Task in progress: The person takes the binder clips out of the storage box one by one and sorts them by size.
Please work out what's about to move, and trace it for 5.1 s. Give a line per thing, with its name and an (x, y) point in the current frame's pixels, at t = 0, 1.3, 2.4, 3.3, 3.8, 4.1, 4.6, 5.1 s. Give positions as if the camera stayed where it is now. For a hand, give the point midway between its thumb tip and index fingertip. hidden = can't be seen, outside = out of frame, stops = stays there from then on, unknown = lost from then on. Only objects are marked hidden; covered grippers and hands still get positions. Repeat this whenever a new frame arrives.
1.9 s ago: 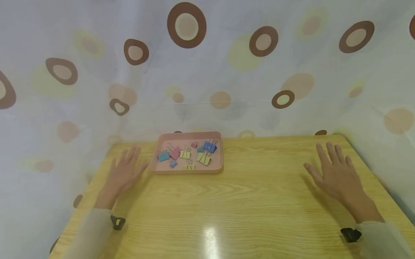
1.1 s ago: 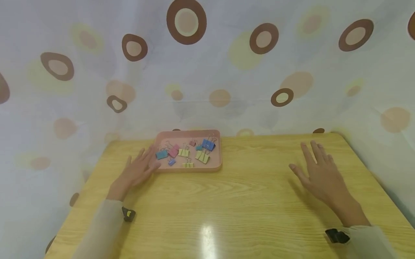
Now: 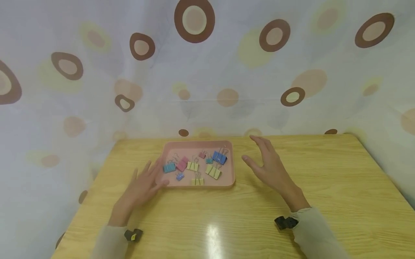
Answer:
large yellow binder clip: (213, 172) (213, 172) (212, 177) (216, 167) (227, 156) (234, 151) (248, 147) (250, 151)
right hand: (250, 146) (220, 168) (217, 178) (222, 166) (234, 154) (242, 147) (254, 144) (257, 148)

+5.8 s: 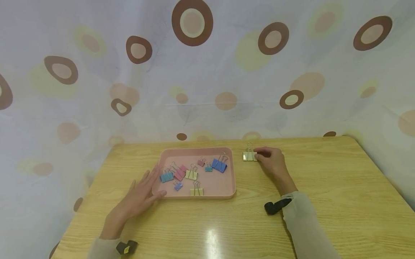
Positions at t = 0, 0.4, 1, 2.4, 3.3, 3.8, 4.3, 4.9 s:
large blue binder clip: (219, 165) (219, 165) (219, 165) (217, 165) (213, 168) (215, 165) (220, 162) (230, 161)
right hand: (257, 152) (259, 149) (250, 151) (223, 157) (218, 165) (220, 161) (226, 158) (236, 158)

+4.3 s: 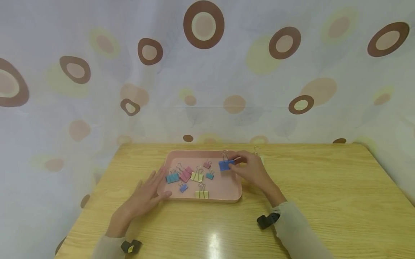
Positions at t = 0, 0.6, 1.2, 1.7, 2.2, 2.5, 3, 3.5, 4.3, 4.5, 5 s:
large blue binder clip: (226, 165) (237, 164) (257, 157) (271, 155) (280, 159) stops
right hand: (233, 161) (242, 161) (263, 153) (276, 152) (285, 155) (286, 155) (285, 156) (286, 154) (276, 147) (264, 149) (235, 160)

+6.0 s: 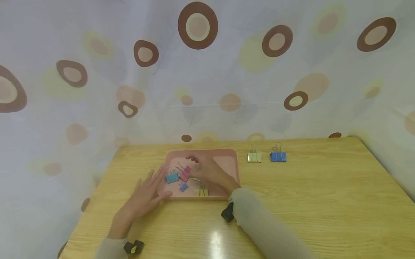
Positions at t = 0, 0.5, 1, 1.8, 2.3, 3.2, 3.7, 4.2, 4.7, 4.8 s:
large pink binder clip: (185, 173) (185, 172) (185, 171) (191, 162) (200, 166) (222, 163) (235, 161) (250, 155) (273, 150) (278, 149)
right hand: (192, 165) (187, 171) (188, 173) (192, 162) (202, 161) (226, 159) (240, 157) (255, 151) (277, 147) (282, 147)

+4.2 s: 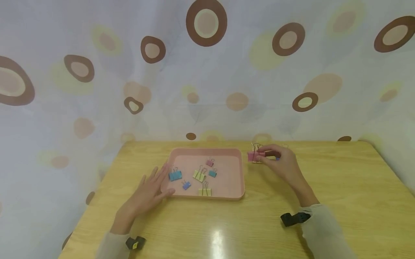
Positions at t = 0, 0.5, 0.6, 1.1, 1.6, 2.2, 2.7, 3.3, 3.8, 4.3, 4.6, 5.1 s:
large pink binder clip: (255, 156) (279, 152) (284, 151) (303, 150) (309, 156) (309, 159) stops
right hand: (260, 152) (284, 149) (289, 149) (307, 148) (315, 152) (314, 156) (313, 156) (315, 153) (309, 146) (288, 144) (269, 150) (245, 161)

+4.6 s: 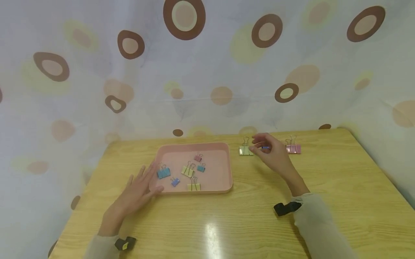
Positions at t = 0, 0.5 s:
right hand: (255, 142) (232, 154)

